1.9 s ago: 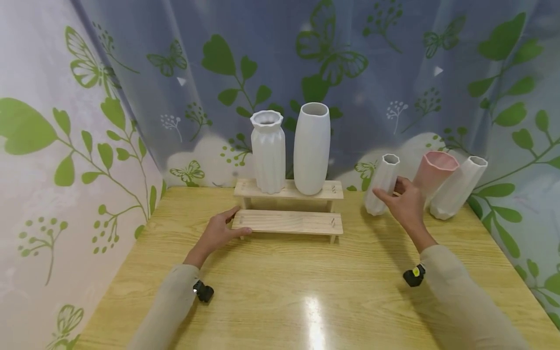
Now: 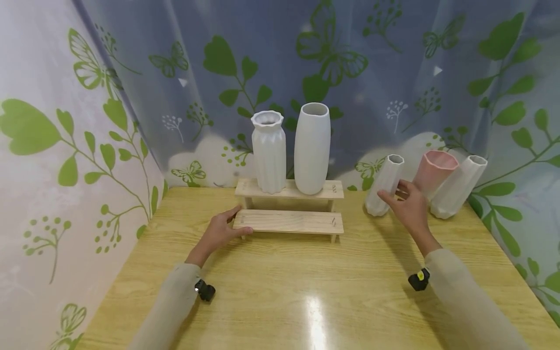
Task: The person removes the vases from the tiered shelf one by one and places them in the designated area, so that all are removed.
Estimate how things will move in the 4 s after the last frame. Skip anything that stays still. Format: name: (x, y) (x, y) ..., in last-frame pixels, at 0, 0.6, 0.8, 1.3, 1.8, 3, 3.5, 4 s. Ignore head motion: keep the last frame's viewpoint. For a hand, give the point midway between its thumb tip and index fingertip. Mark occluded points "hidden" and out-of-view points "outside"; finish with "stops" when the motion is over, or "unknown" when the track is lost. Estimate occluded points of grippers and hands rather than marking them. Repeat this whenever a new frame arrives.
right hand: (381, 185) (387, 187) (385, 183) (372, 172) (352, 168) (317, 155) (313, 155) (313, 155)

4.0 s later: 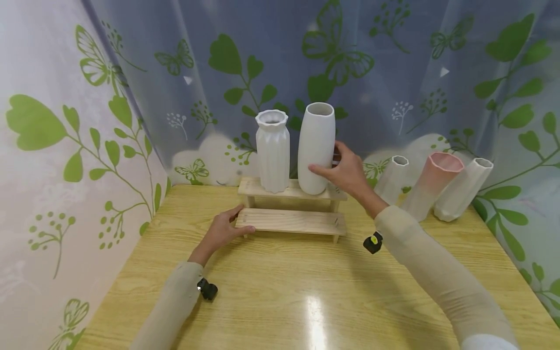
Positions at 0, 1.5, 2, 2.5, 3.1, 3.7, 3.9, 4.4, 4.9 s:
tall smooth white vase: (316, 149) (347, 157) (364, 168) (385, 175) (405, 185) (431, 194) (441, 197) (458, 201) (469, 205)
right hand: (316, 155) (343, 165) (360, 176) (378, 184) (399, 191) (421, 201) (430, 203) (446, 208) (456, 212)

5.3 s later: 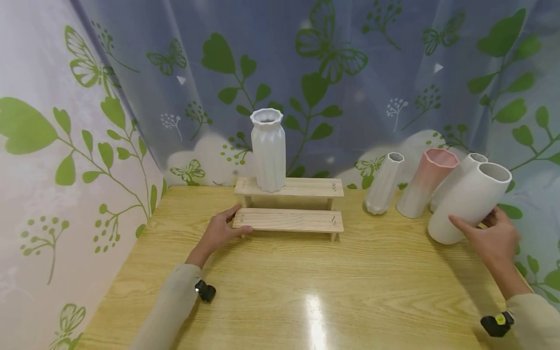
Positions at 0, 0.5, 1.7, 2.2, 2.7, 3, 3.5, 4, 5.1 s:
right hand: (456, 209) (456, 211) (475, 209) (483, 208) (465, 203) (448, 198) (412, 191) (384, 184) (334, 174)

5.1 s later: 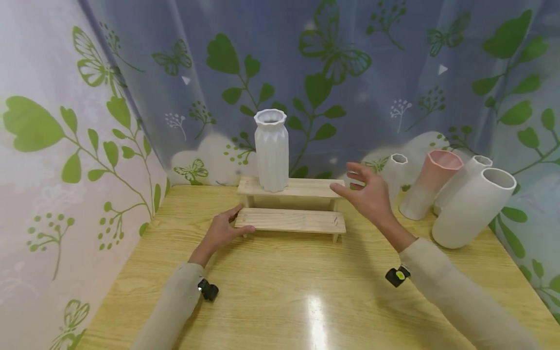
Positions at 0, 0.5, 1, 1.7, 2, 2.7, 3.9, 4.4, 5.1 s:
ribbed white vase with scalloped rim: (271, 151) (271, 151) (271, 151) (271, 151) (272, 151) (272, 151) (279, 149) (293, 149) (313, 152)
right hand: (337, 174) (316, 171) (300, 165) (284, 158) (279, 157) (275, 157) (281, 157) (293, 157) (312, 160)

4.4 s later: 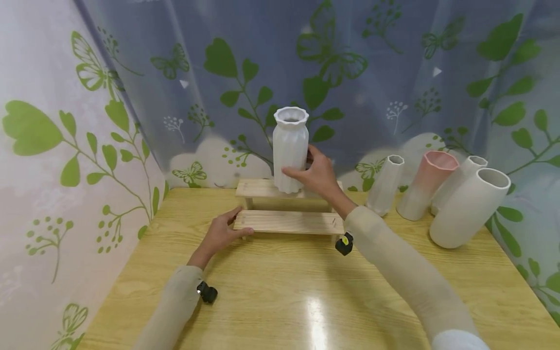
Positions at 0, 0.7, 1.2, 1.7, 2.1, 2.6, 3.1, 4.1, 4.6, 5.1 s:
ribbed white vase with scalloped rim: (291, 151) (310, 154) (324, 157) (342, 157) (356, 162) (376, 171) (392, 180) (413, 201) (418, 205) (418, 206)
right hand: (291, 159) (310, 162) (322, 165) (337, 167) (350, 171) (368, 179) (384, 189) (401, 207) (406, 210) (407, 210)

